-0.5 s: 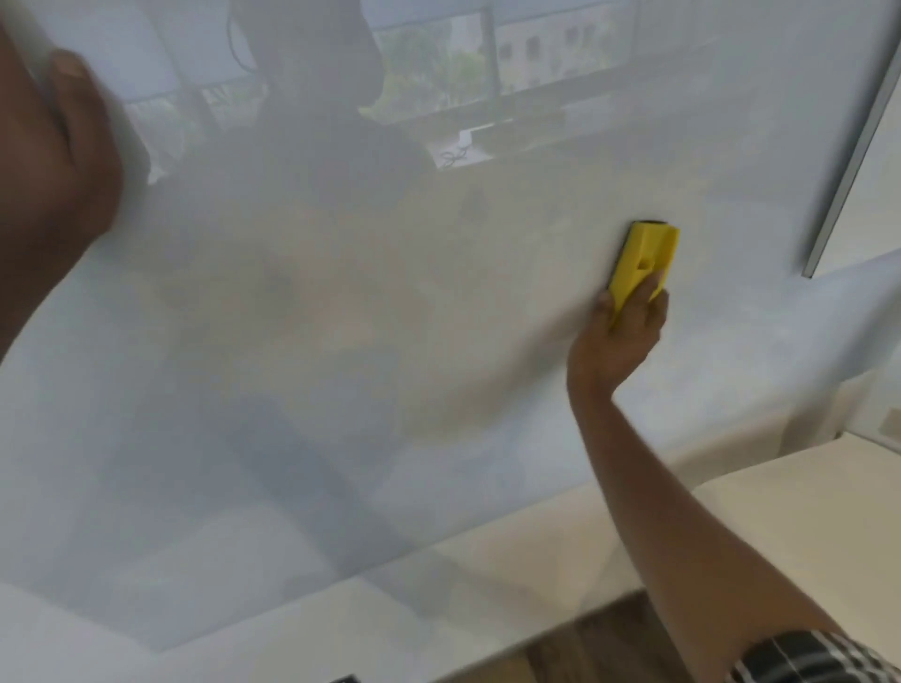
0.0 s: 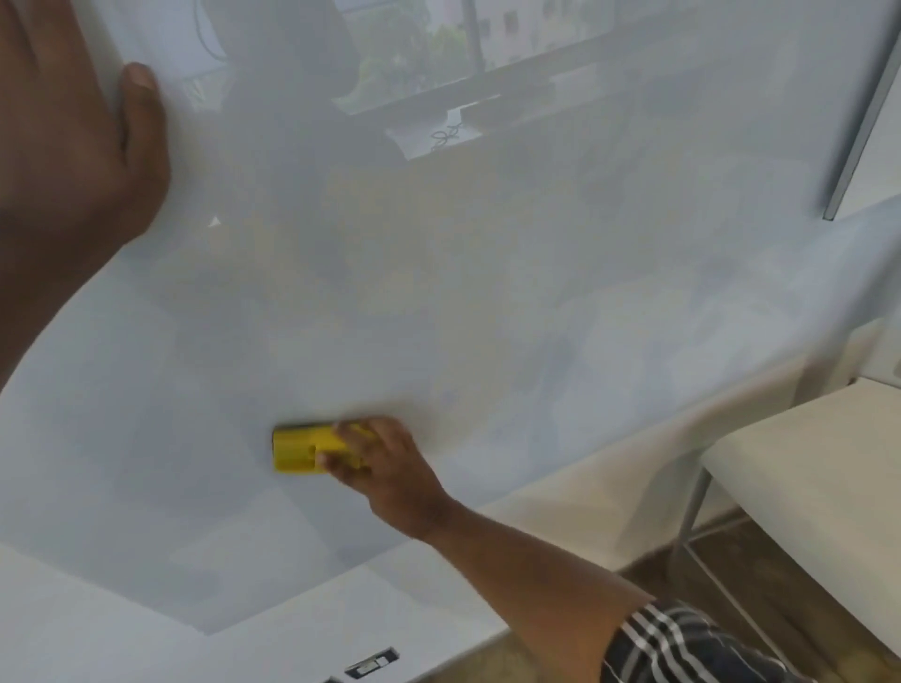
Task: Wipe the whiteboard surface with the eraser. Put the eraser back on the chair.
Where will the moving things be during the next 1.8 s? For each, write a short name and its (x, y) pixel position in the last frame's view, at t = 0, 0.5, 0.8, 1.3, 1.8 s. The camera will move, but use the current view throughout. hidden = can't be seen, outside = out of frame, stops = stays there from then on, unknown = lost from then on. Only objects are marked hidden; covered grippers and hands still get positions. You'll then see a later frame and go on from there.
yellow whiteboard eraser: hidden (567, 322) (644, 318) (742, 418) (862, 487)

